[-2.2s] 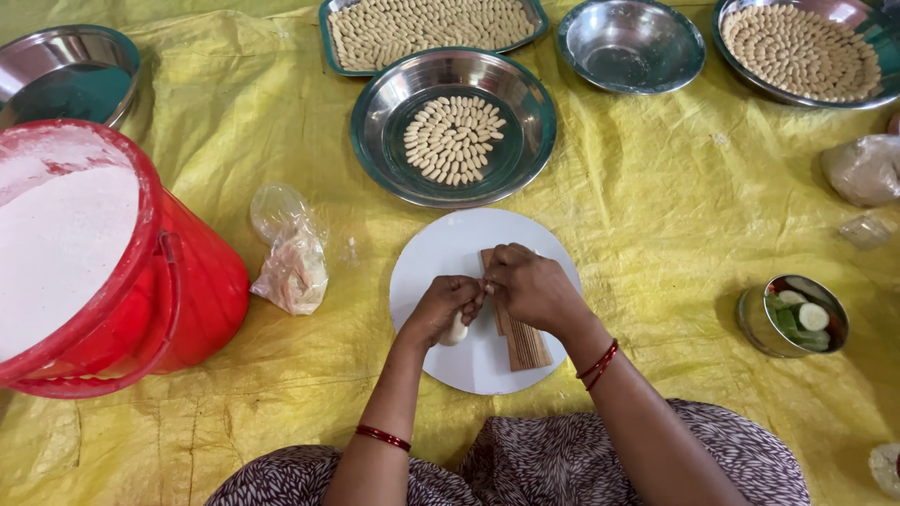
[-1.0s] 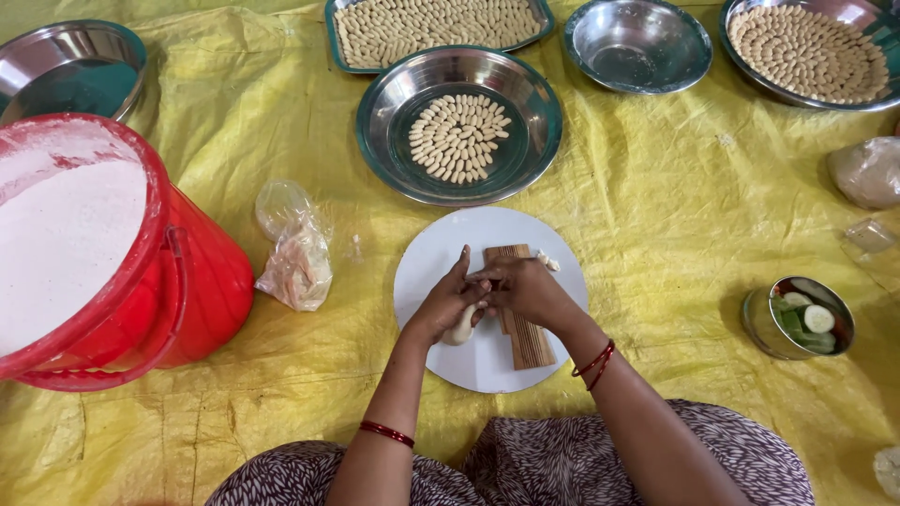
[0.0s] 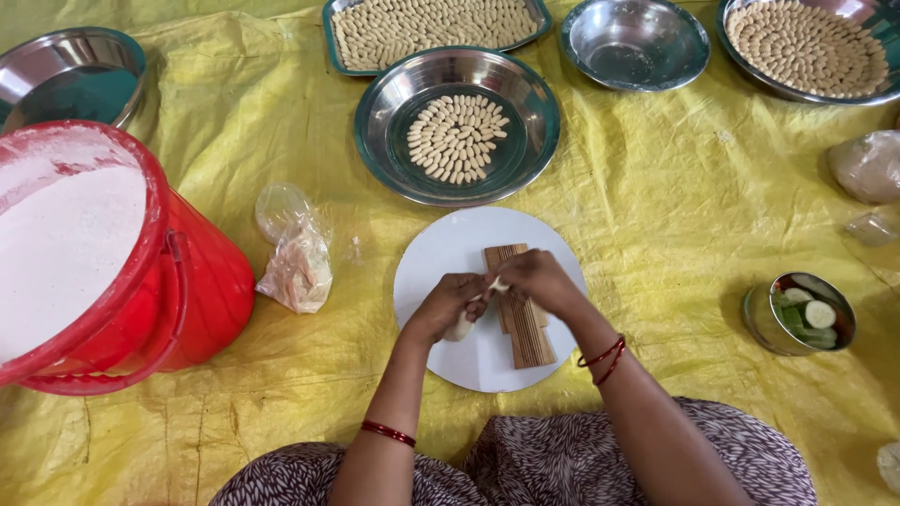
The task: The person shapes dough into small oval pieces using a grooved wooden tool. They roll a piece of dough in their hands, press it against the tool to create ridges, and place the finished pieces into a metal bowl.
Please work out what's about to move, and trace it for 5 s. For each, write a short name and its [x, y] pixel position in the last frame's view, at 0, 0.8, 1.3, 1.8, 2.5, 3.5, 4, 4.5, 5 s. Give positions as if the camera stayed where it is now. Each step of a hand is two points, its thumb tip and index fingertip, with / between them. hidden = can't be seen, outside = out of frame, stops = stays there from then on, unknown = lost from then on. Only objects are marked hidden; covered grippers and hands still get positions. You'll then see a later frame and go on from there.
large lump of dough: [460, 325] [441, 284] [454, 286] [449, 313] [447, 320] [453, 300] [454, 308] [458, 309] [448, 317]
grooved wooden board: [520, 311] [520, 311] [501, 303] stops
small dough bit: hidden hidden hidden hidden hidden hidden hidden [462, 277] [498, 255]
small dough bit: [499, 285] [552, 249] hidden hidden hidden hidden hidden hidden hidden
left hand: [488, 279]/[486, 300] [415, 243]/[439, 251] [464, 264]/[463, 241] [481, 272]/[481, 272] [482, 280]/[477, 302] [442, 249]/[474, 273] [447, 256]/[441, 243] [485, 280]/[485, 292] [479, 280]/[484, 295]
right hand: [501, 274]/[497, 281] [551, 243]/[570, 254] [499, 286]/[522, 256] [486, 277]/[481, 268] [495, 288]/[490, 283] [568, 255]/[561, 248] [476, 295]/[458, 279] [493, 274]/[483, 264] [491, 286]/[486, 281]

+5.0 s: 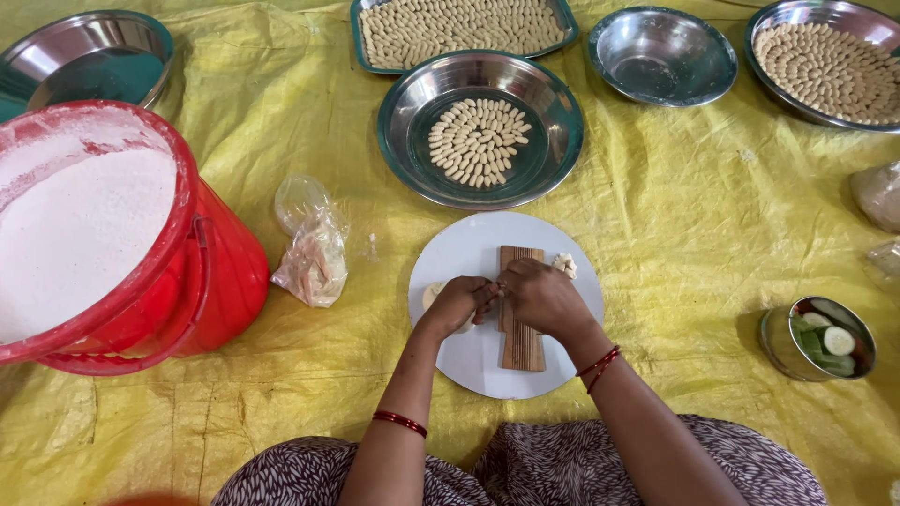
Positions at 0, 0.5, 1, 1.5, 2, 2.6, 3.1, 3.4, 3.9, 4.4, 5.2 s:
large lump of dough: [463, 320] [465, 317] [461, 294] [501, 287] [564, 280] [479, 295] [578, 280] [468, 295] [593, 287] [512, 292] [470, 316]
small dough bit: [536, 261] [577, 240] [569, 287] stops
left hand: [496, 285]/[500, 301] [489, 274]/[489, 293] [460, 247]/[472, 266] [459, 259]/[459, 214] [546, 300]/[557, 238] [436, 249]/[441, 192] [545, 296]/[588, 246] [420, 237]/[438, 203] [561, 302]/[588, 239] [490, 247]/[505, 231] [483, 248]/[505, 291]
right hand: [510, 292]/[505, 287] [600, 233]/[580, 243] [574, 233]/[582, 245] [520, 296]/[496, 231] [599, 241]/[587, 193] [521, 342]/[493, 244] [625, 236]/[580, 184] [504, 334]/[473, 247] [560, 268]/[583, 198] [536, 275]/[518, 218] [509, 272]/[508, 263]

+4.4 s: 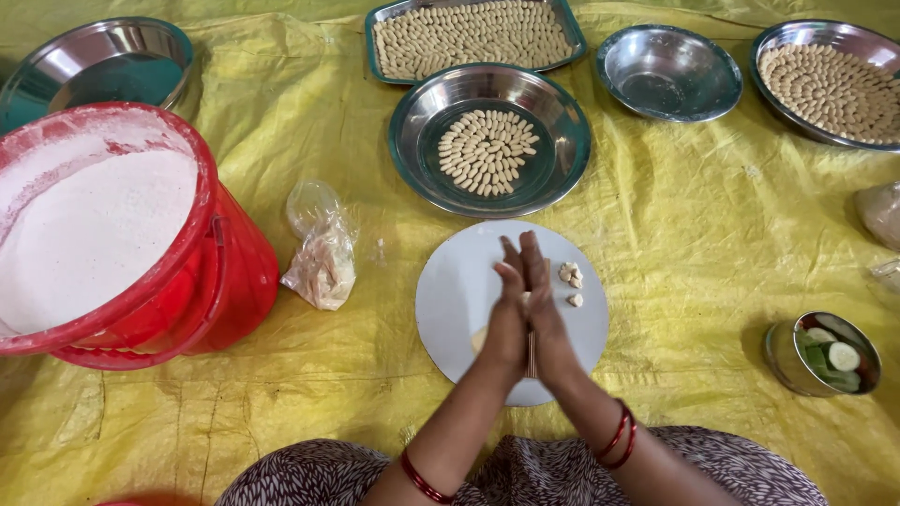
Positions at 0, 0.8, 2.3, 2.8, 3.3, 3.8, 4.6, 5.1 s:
large lump of dough: [522, 301] [478, 324] [456, 338] [452, 323] [461, 330] [458, 332] stops
small dough bit: hidden hidden [502, 299] [585, 260] hidden hidden hidden hidden
small dough bit: hidden hidden hidden hidden hidden hidden [503, 296] [582, 256]
left hand: [502, 255]/[515, 240] [493, 257]/[513, 300] [501, 287]/[495, 309] [460, 254]/[463, 278] [492, 273]/[496, 271] [505, 284]/[507, 300] [500, 295]/[493, 310] [492, 282]/[489, 303]
right hand: [548, 284]/[530, 228] [519, 281]/[517, 272] [513, 301]/[505, 289] [614, 246]/[593, 258] [557, 267]/[558, 258] [507, 291]/[504, 277] [506, 303]/[503, 294] [596, 251]/[589, 261]

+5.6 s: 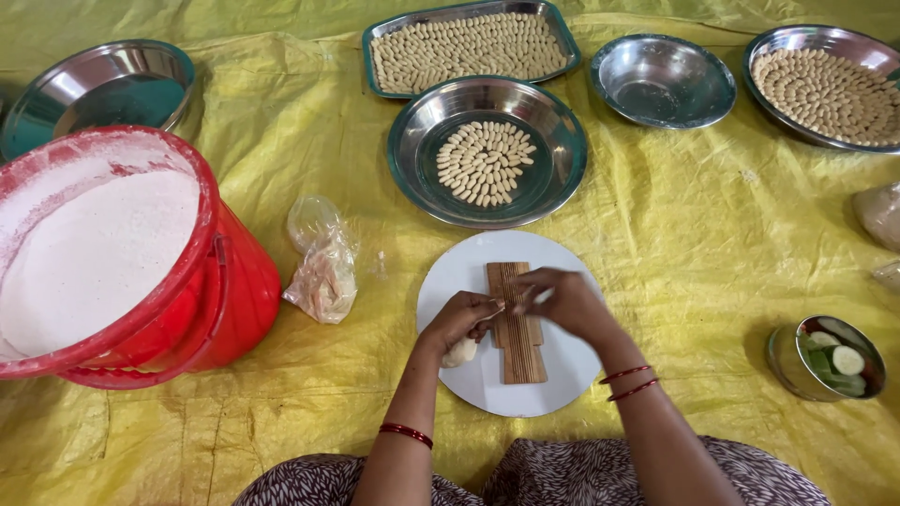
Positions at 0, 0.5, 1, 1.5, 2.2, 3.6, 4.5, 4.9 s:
left hand: [504, 301]/[511, 313] [504, 301]/[505, 290] [498, 304]/[501, 321] [501, 314]/[492, 329] [488, 288]/[494, 308] [495, 304]/[497, 322] [486, 283]/[487, 310] [484, 281]/[489, 310]
right hand: [523, 309]/[515, 282] [502, 310]/[496, 292] [508, 317]/[498, 299] [510, 322]/[500, 311] [583, 271]/[595, 287] [500, 320]/[491, 301] [601, 265]/[590, 276] [580, 282]/[589, 281]

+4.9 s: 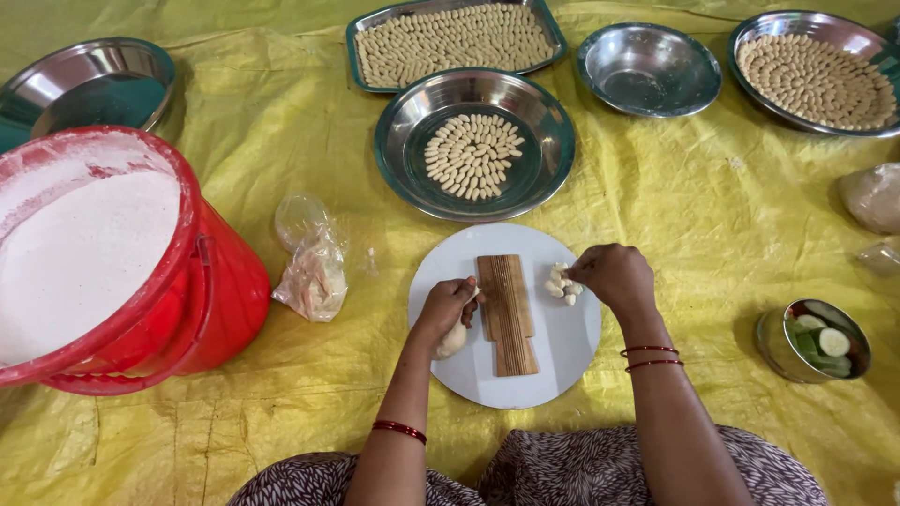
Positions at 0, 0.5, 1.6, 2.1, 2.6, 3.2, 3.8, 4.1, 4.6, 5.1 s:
large lump of dough: [451, 337] [454, 339] [454, 341] [440, 317] [434, 321] [427, 326] stops
left hand: [474, 276]/[480, 304] [482, 278]/[479, 266] [487, 299]/[488, 314] [408, 268]/[406, 252] [446, 264]/[439, 271] [483, 250]/[529, 232] [444, 248]/[486, 228] [458, 258]/[504, 232] [446, 253]/[494, 230] [449, 259]/[503, 273]
right hand: [570, 274]/[579, 272] [494, 309]/[486, 287] [506, 303]/[504, 306] [542, 257]/[540, 275] [531, 257]/[534, 262] [501, 275]/[505, 245] [462, 307]/[466, 242] [473, 324]/[474, 259] [455, 336]/[443, 278] [455, 343]/[447, 273]

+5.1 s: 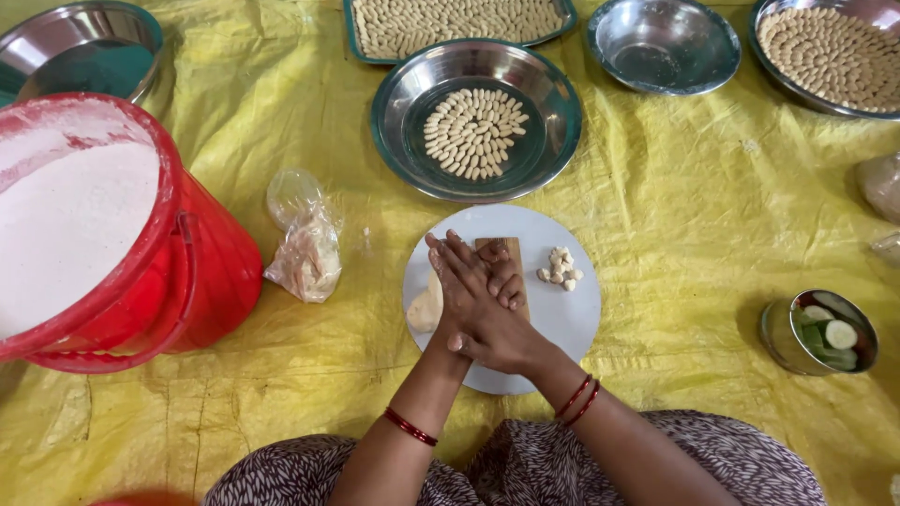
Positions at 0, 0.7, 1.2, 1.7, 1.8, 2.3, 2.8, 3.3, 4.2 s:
small oval dough piece: hidden [491, 267] [497, 277] [496, 283] [495, 282] [492, 265] [491, 250] [492, 231] [503, 161]
left hand: [442, 241]/[498, 257] [404, 230]/[437, 218] [490, 323]/[474, 269] [471, 304]/[469, 257] [472, 303]/[467, 255] [490, 329]/[468, 256] [478, 309]/[466, 254] stops
right hand: [444, 329]/[438, 256] [495, 272]/[497, 266] [499, 278]/[499, 270] [495, 285]/[495, 276] [493, 285]/[496, 269] [491, 265]/[501, 241] [496, 254]/[501, 241] [498, 236]/[492, 226] [498, 161]/[499, 151]

